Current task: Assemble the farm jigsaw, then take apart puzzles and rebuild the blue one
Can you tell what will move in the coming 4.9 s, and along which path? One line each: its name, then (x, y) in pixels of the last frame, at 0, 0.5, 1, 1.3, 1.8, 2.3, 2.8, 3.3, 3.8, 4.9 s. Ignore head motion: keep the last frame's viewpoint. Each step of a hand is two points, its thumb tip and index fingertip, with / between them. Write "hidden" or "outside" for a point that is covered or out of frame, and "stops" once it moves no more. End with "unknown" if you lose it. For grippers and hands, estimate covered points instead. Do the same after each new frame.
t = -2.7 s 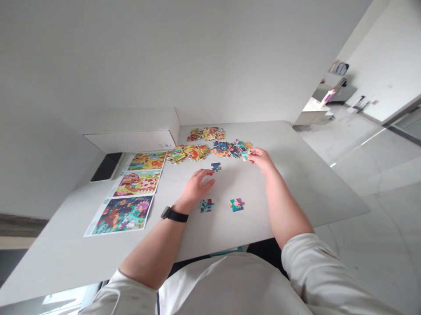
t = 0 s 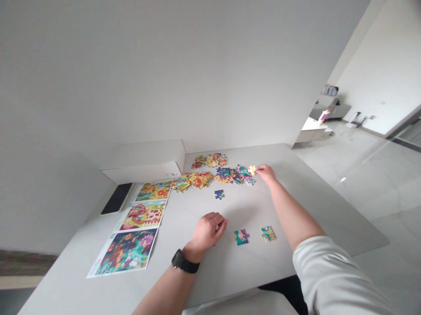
teal puzzle piece with yellow back: (252, 170) (257, 175) (258, 178) hidden hidden hidden (262, 178) stops
pink puzzle piece: hidden hidden hidden (251, 179) (251, 181) (259, 180) (265, 189) (263, 192) (257, 202) (260, 201)
left hand: (226, 220)/(222, 230) (227, 219)/(221, 229) (225, 217)/(219, 227) (224, 215)/(217, 226) (224, 215)/(218, 226) (224, 215)/(219, 225) (229, 218)/(230, 217) (252, 221)/(254, 215) (266, 233)/(267, 228) (268, 233)/(274, 230)
right hand: (255, 171)/(257, 171) (260, 176)/(263, 178) (265, 183)/(259, 182) (253, 181)/(252, 176) (252, 180)/(254, 178) (257, 183)/(260, 181) (266, 192)/(270, 192) (265, 195)/(267, 194) (262, 202)/(259, 196) (262, 202)/(258, 199)

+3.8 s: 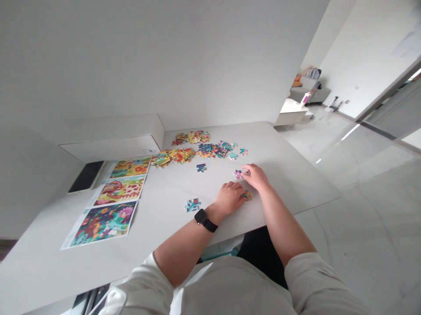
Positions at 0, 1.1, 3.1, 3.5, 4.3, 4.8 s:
white and green puzzle piece: hidden hidden (233, 145) (235, 142) (221, 174) (217, 175)
left hand: (244, 199)/(245, 195) (246, 198)/(251, 195) (185, 176)/(186, 183) (186, 175)/(186, 182) (219, 181)/(214, 178) (215, 179)/(211, 179)
right hand: (242, 174)/(240, 169) (241, 173)/(238, 172) (228, 145)/(231, 143) (233, 141)/(235, 140) (220, 167)/(221, 167) (221, 165)/(217, 169)

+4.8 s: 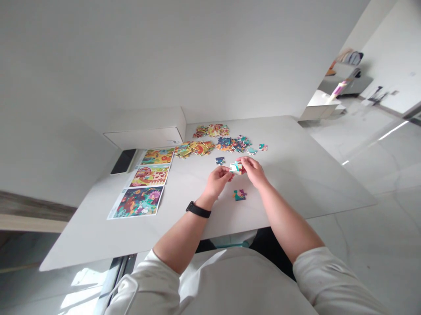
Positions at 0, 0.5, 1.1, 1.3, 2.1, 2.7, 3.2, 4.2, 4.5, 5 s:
white and green puzzle piece: (236, 168) (233, 169) (249, 183) (254, 187) (260, 189) (259, 188) (253, 191) stops
left hand: (235, 172)/(230, 172) (235, 176)/(230, 168) (247, 190)/(248, 185) (250, 193)/(251, 188) (254, 195)/(256, 191) (254, 195)/(257, 194) (228, 180)/(233, 177) (232, 176)/(234, 175) (219, 163)/(225, 172) (209, 156)/(215, 164)
right hand: (241, 158)/(236, 163) (237, 163)/(239, 167) (268, 186)/(265, 182) (268, 193)/(263, 189) (265, 192)/(261, 189) (265, 192)/(260, 188) (263, 196)/(258, 190) (277, 172)/(272, 170) (264, 156)/(260, 156) (259, 142)/(254, 140)

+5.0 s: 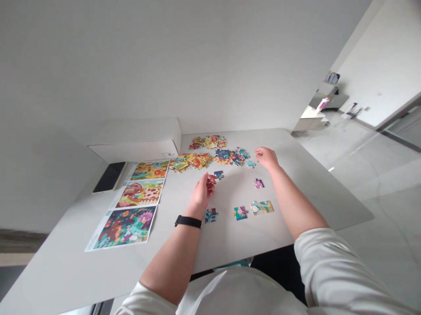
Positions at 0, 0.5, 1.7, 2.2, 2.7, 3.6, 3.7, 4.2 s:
purple and green puzzle piece: hidden hidden hidden hidden (244, 147) (239, 190) (240, 193) (248, 198)
left hand: (209, 172)/(214, 179) (207, 171)/(212, 177) (233, 163)/(234, 156) (235, 163)/(235, 159) (237, 156)/(235, 152) (238, 185)/(230, 186) (240, 188)/(232, 189) (236, 198)/(235, 195)
right hand: (258, 155)/(253, 153) (248, 159)/(246, 159) (248, 158)/(247, 155) (246, 159)/(247, 155) (245, 152)/(245, 144) (245, 192)/(239, 181) (244, 195)/(237, 187) (252, 202)/(246, 198)

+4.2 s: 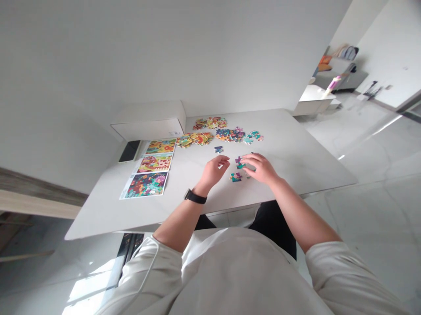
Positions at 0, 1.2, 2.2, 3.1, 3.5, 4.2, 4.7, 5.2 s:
purple and green puzzle piece: (240, 163) (241, 175) stops
left hand: (230, 164)/(230, 162) (232, 181)/(239, 177) (231, 181)/(241, 179) (231, 181)/(240, 180) (227, 172)/(232, 169) (201, 155)/(201, 154) stops
right hand: (244, 167)/(238, 163) (246, 178)/(241, 176) (251, 179)/(246, 176) (250, 180)/(245, 177) (252, 171)/(246, 170) (260, 148)/(256, 149) (262, 149)/(258, 149) (252, 141)/(248, 140)

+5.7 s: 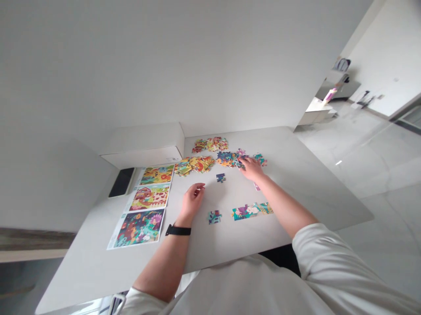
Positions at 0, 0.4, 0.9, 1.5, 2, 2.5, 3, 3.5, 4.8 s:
blue puzzle piece: hidden hidden hidden hidden hidden hidden (255, 157) (258, 159) (249, 173)
left hand: (203, 189)/(204, 186) (217, 174)/(218, 167) (233, 168)/(231, 156) (222, 158)/(226, 154) (223, 154)/(226, 147) (223, 156)/(227, 148) (237, 162)/(242, 162) (243, 165)/(249, 166) (250, 176)/(244, 174)
right hand: (240, 168)/(238, 160) (250, 165)/(249, 161) (247, 166)/(247, 161) (245, 162)/(244, 162) (244, 164)/(243, 157) (236, 165)/(236, 160) (257, 153)/(255, 157) (258, 158)/(261, 160) (252, 176)/(254, 177)

